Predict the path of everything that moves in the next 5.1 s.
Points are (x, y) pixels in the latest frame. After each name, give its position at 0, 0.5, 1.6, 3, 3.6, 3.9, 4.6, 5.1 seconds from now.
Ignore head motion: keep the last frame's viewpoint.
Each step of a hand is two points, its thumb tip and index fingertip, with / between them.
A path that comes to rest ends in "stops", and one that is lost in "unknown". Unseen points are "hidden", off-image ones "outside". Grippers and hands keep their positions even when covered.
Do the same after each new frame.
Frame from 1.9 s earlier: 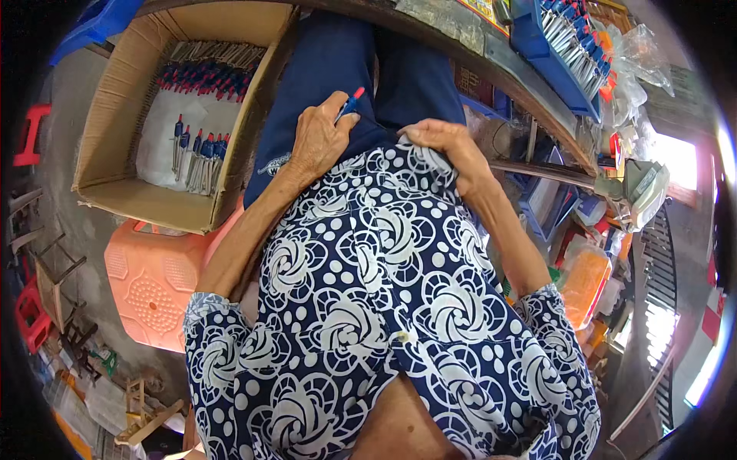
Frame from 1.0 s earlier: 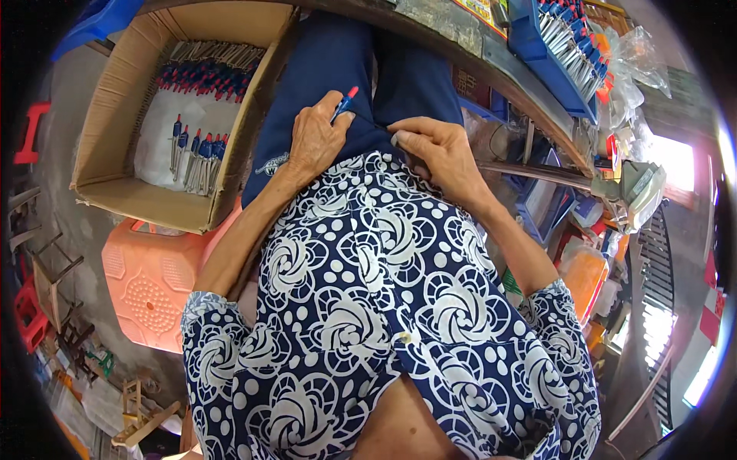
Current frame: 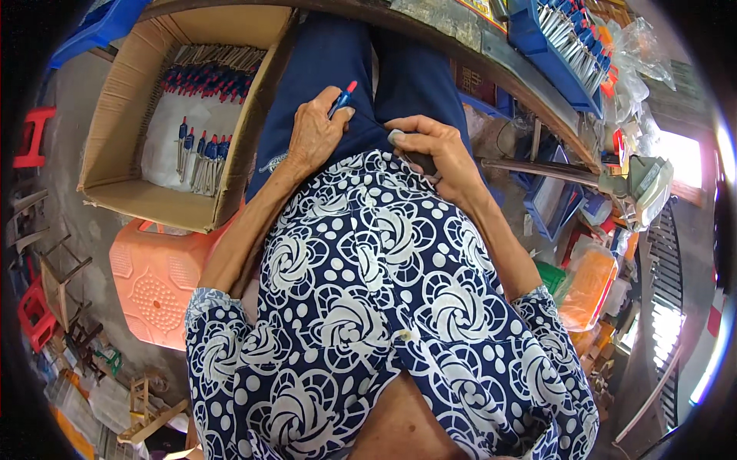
grey and black screwdriver: (401, 140) (402, 137) (394, 136) (393, 135) (391, 135) (391, 133) (419, 91) (430, 101)
blue and silver drawing compass: (340, 103) (341, 99) (169, 138) (181, 141) stops
blue and silver drawing compass: hidden hidden outside outside outside outside (370, 84) (385, 119)
left hand: (348, 109)/(341, 111) (347, 103)/(339, 104) (183, 134)/(179, 135) (244, 6)/outside outside outside (374, 83)/(376, 89) (395, 115)/(394, 118)
right hand: (397, 139)/(388, 129) (408, 126)/(389, 122) (401, 132)/(389, 133) (393, 135)/(381, 137) (397, 135)/(380, 137) (397, 132)/(380, 135) (421, 101)/(407, 86) (421, 105)/(423, 85)

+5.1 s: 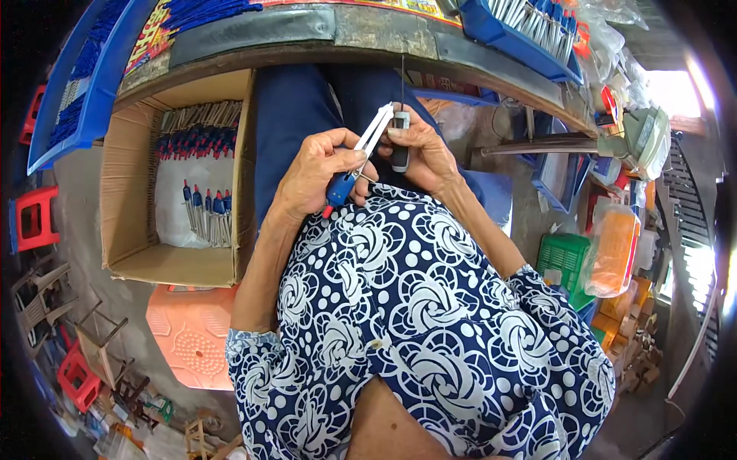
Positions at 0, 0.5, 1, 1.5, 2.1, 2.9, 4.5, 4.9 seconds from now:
grey and black screwdriver: (401, 124) (405, 129) (403, 128) (399, 127) (417, 117) (411, 130) (385, 136) (385, 135)
blue and silver drawing compass: (358, 160) (361, 166) (361, 166) (357, 167) (357, 151) (334, 147) (336, 121) (338, 119)
left hand: (366, 153)/(368, 153) (369, 158)/(370, 160) (366, 158)/(369, 161) (366, 164)/(368, 165) (346, 152)/(361, 142) (309, 154)/(306, 127) (330, 107)/(325, 92) (335, 108)/(336, 104)
right hand: (392, 132)/(390, 109) (395, 137)/(392, 114) (394, 137)/(389, 114) (387, 133)/(381, 118) (400, 122)/(398, 107) (399, 144)/(387, 118) (367, 147)/(365, 132) (370, 144)/(365, 135)

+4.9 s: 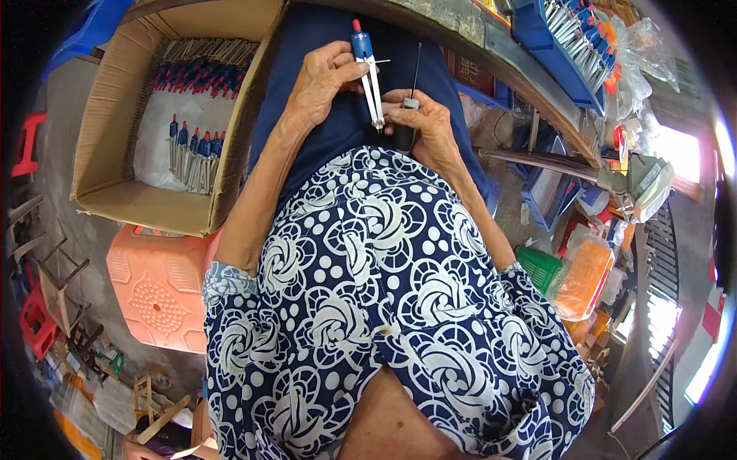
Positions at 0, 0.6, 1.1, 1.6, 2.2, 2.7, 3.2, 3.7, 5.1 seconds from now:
grey and black screwdriver: (410, 106) (409, 105) (409, 106) (407, 105) (409, 107) (403, 99) (380, 93) (355, 88) (388, 84)
blue and silver drawing compass: (368, 75) (370, 76) (373, 77) (371, 76) (372, 79) (367, 73) (345, 65) (324, 60) (351, 72)
blue and silver drawing compass: hidden hidden hidden hidden hidden hidden hidden (138, 442) (45, 269)
left hand: (367, 65)/(366, 61) (365, 65)/(368, 62) (364, 60)/(374, 62) (357, 53)/(375, 57) (357, 55)/(376, 57) (357, 61)/(369, 60) (338, 69)/(338, 70) (95, 342)/(94, 331) (112, 182)/(110, 153)
right hand: (393, 110)/(388, 100) (389, 112)/(388, 99) (389, 111)/(387, 100) (388, 111)/(386, 101) (390, 112)/(385, 101) (381, 107)/(376, 97) (370, 101)/(365, 87) (349, 85)/(347, 73) (377, 111)/(373, 96)

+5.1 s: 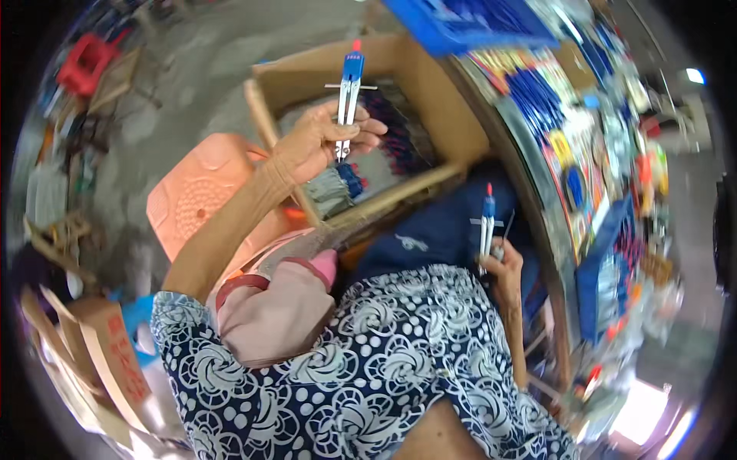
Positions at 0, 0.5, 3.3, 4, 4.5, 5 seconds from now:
grey and black screwdriver: (499, 250) (511, 280) (510, 292) stops
blue and silver drawing compass: (487, 227) (511, 252) (513, 270) stops
blue and silver drawing compass: (349, 100) (569, 205) (500, 252) stops
left hand: (353, 127)/(363, 110) (527, 191)/(535, 190) (495, 239)/(499, 258) (497, 238)/(500, 258) unknown
right hand: (482, 259)/(484, 249) (498, 277)/(500, 269) (504, 284)/(507, 278) stops

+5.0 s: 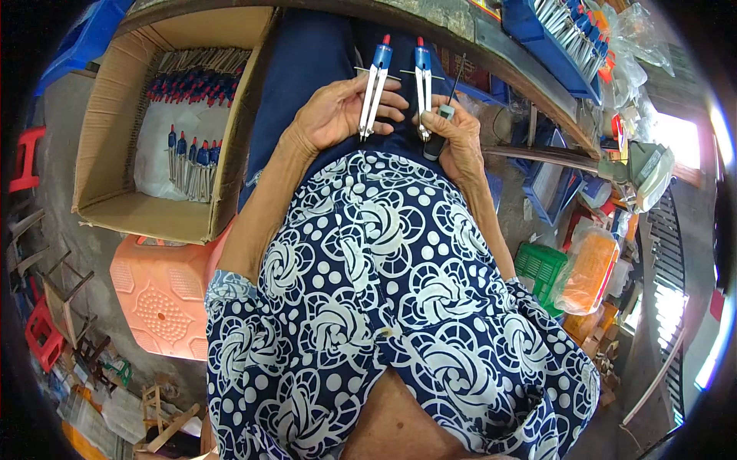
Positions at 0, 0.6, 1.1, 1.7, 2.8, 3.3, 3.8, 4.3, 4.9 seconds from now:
blue and silver drawing compass: (374, 87) (378, 87) (385, 84) (372, 85) hidden (375, 83) (353, 84) stops
left hand: (364, 72)/(398, 87) (367, 76)/(399, 89) (381, 88)/(395, 89) (369, 77)/(390, 80) unknown

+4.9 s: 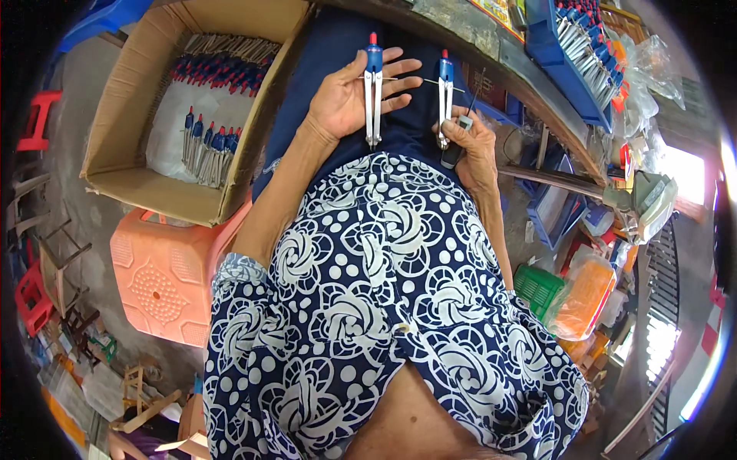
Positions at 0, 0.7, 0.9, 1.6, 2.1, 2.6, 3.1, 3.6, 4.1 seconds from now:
blue and silver drawing compass: (446, 97) (442, 96) (443, 96) (445, 97) (441, 97) (441, 98) (442, 97) (441, 99) (428, 92)
blue and silver drawing compass: (373, 89) (376, 94) (377, 95) (342, 66) (295, 56) (291, 65) (291, 63) (288, 66) (277, 64)

